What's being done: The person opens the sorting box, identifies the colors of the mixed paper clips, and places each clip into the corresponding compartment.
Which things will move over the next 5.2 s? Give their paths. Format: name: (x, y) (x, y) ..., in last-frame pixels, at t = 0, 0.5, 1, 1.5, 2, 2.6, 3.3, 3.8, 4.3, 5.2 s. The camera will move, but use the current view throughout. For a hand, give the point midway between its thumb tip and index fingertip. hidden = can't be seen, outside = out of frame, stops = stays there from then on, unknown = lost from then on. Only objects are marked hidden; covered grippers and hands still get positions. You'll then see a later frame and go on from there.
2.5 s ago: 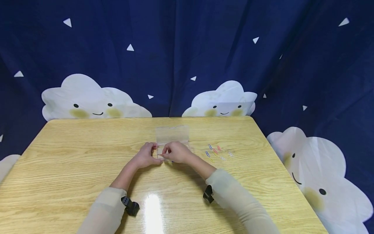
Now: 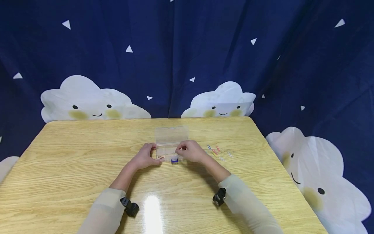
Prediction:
right hand: (178, 152) (188, 152) (200, 153) (211, 153) (220, 154) (232, 155) (232, 157) (231, 157) (231, 156) (228, 155)

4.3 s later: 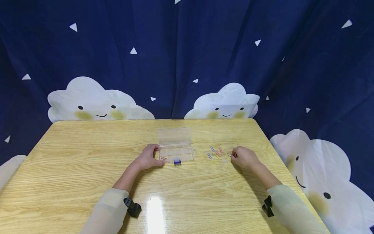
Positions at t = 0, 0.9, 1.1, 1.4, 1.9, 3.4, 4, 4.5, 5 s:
white paper clip: (230, 156) (227, 155) (226, 155) (224, 155) (218, 154) (198, 153) (190, 153) (182, 154) (177, 155)
right hand: (234, 157) (231, 156) (230, 156) (228, 156) (221, 155) (201, 153) (193, 153) (186, 153) (180, 153)

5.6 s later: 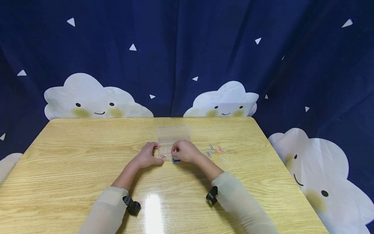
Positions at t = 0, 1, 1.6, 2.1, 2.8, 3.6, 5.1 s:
right hand: (175, 153) (174, 154) (177, 152) (187, 149) (199, 150) (214, 150) (228, 159)

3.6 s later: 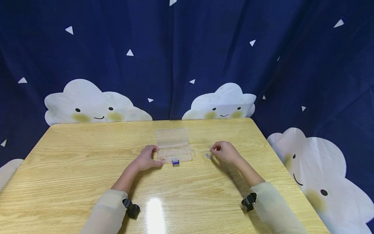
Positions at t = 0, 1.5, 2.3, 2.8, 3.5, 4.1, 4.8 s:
white paper clip: (223, 160) (223, 160) (223, 161) (222, 160) (217, 158) (211, 158) (205, 156)
right hand: (212, 151) (226, 160) (226, 162) (225, 161) (220, 159) (215, 158) (208, 156)

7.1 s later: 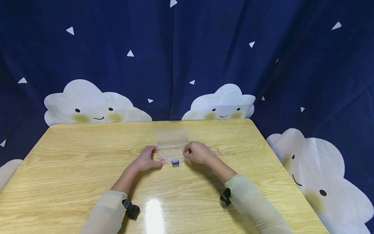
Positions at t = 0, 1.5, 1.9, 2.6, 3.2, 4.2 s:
white paper clip: (183, 155) (170, 157) stops
right hand: (185, 154) (174, 155) (177, 152) (190, 148) (200, 148) (217, 156)

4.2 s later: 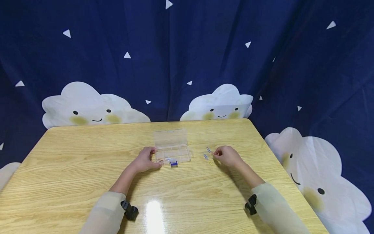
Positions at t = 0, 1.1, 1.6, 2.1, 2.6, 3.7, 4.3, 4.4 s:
yellow paper clip: (212, 156) (211, 156) (210, 156) (205, 155) (199, 154) (184, 154) (179, 155) (179, 155)
right hand: (216, 156) (215, 158) (214, 156) (208, 155) (202, 154) (187, 154) (182, 156) (182, 156)

